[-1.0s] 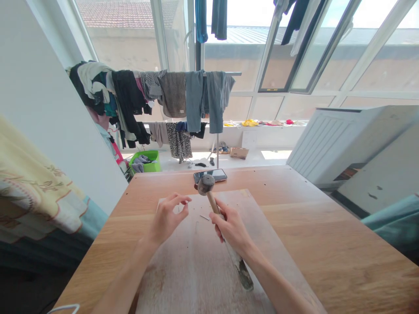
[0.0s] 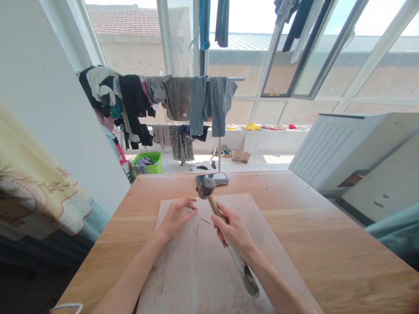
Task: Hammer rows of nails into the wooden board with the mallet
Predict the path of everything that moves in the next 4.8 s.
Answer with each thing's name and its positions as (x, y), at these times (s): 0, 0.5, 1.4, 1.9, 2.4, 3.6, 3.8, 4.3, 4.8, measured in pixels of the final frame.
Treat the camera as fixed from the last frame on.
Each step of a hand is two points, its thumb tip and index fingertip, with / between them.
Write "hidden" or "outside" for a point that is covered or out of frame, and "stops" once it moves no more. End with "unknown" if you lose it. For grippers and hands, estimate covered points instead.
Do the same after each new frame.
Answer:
rubber mallet: (223, 229) (224, 236) (229, 227) (232, 226) (231, 226) (236, 235) (234, 238) (232, 241) (242, 229)
steel nail: (206, 221) (206, 221) (206, 221) (206, 211) (202, 205) (203, 208) (202, 208) (201, 208) hidden
left hand: (195, 210)/(197, 203) (195, 210)/(197, 201) (198, 212)/(201, 205) (204, 212)/(212, 210) (199, 208)/(202, 209) (201, 210)/(208, 198) (202, 209)/(207, 200) (200, 209)/(203, 207) (212, 209)/(214, 197)
right hand: (211, 216)/(206, 206) (208, 216)/(203, 217) (219, 204)/(215, 207) (223, 202)/(221, 205) (222, 201)/(221, 207) (222, 219)/(214, 214) (222, 221)/(214, 209) (219, 227)/(211, 212) (233, 212)/(228, 199)

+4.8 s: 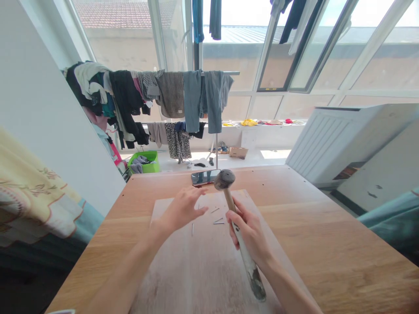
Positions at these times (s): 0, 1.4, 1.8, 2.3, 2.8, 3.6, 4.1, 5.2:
rubber mallet: (236, 227) (240, 227) (239, 234) (239, 237) (235, 240) (251, 229) stops
steel nail: (215, 210) (207, 203) (208, 204) (207, 205) (206, 206) hidden hidden hidden
steel nail: (219, 220) (219, 220) (219, 220) (219, 220) (219, 220) (219, 220) (222, 210) (218, 202)
left hand: (207, 208)/(209, 195) (206, 205)/(210, 205) (207, 205)/(212, 189) (206, 206)/(213, 188) (204, 206)/(212, 188) (218, 214)/(222, 206) (219, 209)/(224, 210) (214, 203)/(218, 204)
right hand: (227, 210)/(223, 197) (230, 210)/(225, 198) (225, 216)/(218, 211) (227, 220)/(219, 205) (224, 224)/(217, 210) (243, 210)/(238, 200) stops

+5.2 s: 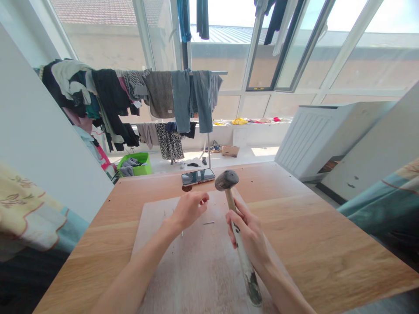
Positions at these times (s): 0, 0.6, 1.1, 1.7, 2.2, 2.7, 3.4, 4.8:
rubber mallet: (236, 229) (237, 230) (235, 236) (233, 239) (234, 239) (241, 236) (244, 236) (240, 238)
steel nail: (209, 223) (209, 223) (209, 223) (209, 223) (209, 223) (218, 220) (218, 199) (215, 201)
left hand: (204, 203)/(208, 204) (204, 205)/(209, 203) (204, 205)/(211, 195) (203, 206)/(210, 190) (205, 205)/(209, 189) (209, 225)/(217, 226) (213, 201)/(219, 202) (213, 203)/(220, 188)
right hand: (228, 210)/(224, 199) (227, 211)/(221, 203) (224, 219)/(218, 209) (222, 223)/(216, 210) (223, 221)/(217, 210) (230, 215)/(230, 221) (233, 212)/(233, 221) (228, 218)/(223, 212)

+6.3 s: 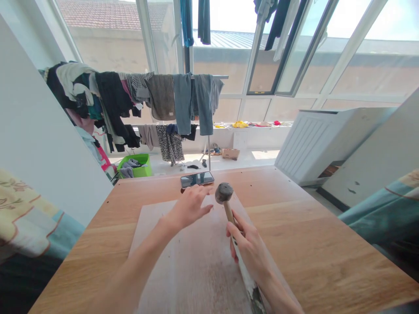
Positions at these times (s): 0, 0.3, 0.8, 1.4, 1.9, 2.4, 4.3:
rubber mallet: (236, 241) (238, 243) (240, 241) (244, 239) (246, 241) (244, 243) (243, 257)
wooden board: (197, 256) (197, 256) (197, 256) (197, 256) (197, 256) (197, 256) (292, 237)
steel nail: hidden hidden (205, 227) (222, 204) (221, 206) (221, 206) (298, 192)
left hand: (210, 207)/(214, 194) (180, 233)/(184, 234) (197, 237)/(206, 237) (221, 205)/(225, 205) (222, 205)/(226, 194) (221, 206)/(227, 194) (270, 281)/(272, 266)
right hand: (228, 222)/(222, 211) (228, 221)/(223, 222) (231, 219)/(227, 219) (237, 215)/(233, 218) (240, 220)/(235, 208) (235, 224)/(230, 213) (370, 246)/(359, 237)

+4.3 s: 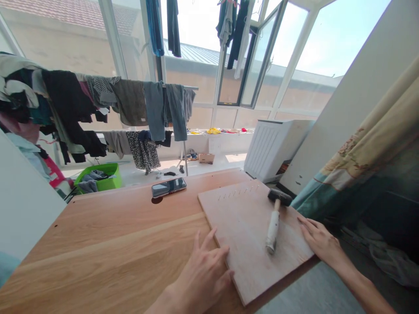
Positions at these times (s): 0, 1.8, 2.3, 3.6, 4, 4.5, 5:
rubber mallet: (275, 220) (275, 220) (275, 220) (275, 220) (275, 220) (275, 220) (224, 265)
wooden board: (252, 229) (173, 262) (173, 262) (176, 266) (101, 290) (133, 280) (175, 269)
steel nail: (235, 194) (235, 194) (160, 222) hidden hidden hidden hidden
steel nail: (245, 191) (245, 191) (175, 215) hidden hidden hidden hidden
left hand: (232, 272)/(234, 258) (155, 223)/(157, 223) (160, 222)/(163, 220) outside outside outside (129, 287)/(138, 275)

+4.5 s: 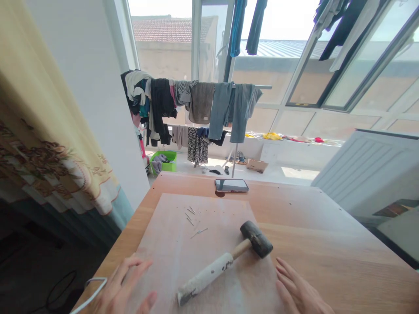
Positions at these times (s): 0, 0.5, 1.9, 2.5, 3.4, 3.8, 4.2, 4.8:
rubber mallet: (227, 259) (290, 287) (312, 278) (322, 295) (330, 292) (332, 292) (332, 278) (323, 273)
wooden board: (205, 250) (248, 263) stops
left hand: (151, 294)/(153, 266) (210, 255)/(214, 249) (226, 234)/(232, 237) (239, 253)/(248, 255) (278, 224)/(278, 225) (277, 227)/(280, 229) stops
right hand: (283, 289)/(271, 267) (312, 297)/(296, 274) (304, 277)/(297, 274) (306, 274)/(305, 263) (312, 268)/(303, 263) (310, 261)/(304, 258) (313, 241)/(309, 247) (309, 242)/(297, 239)

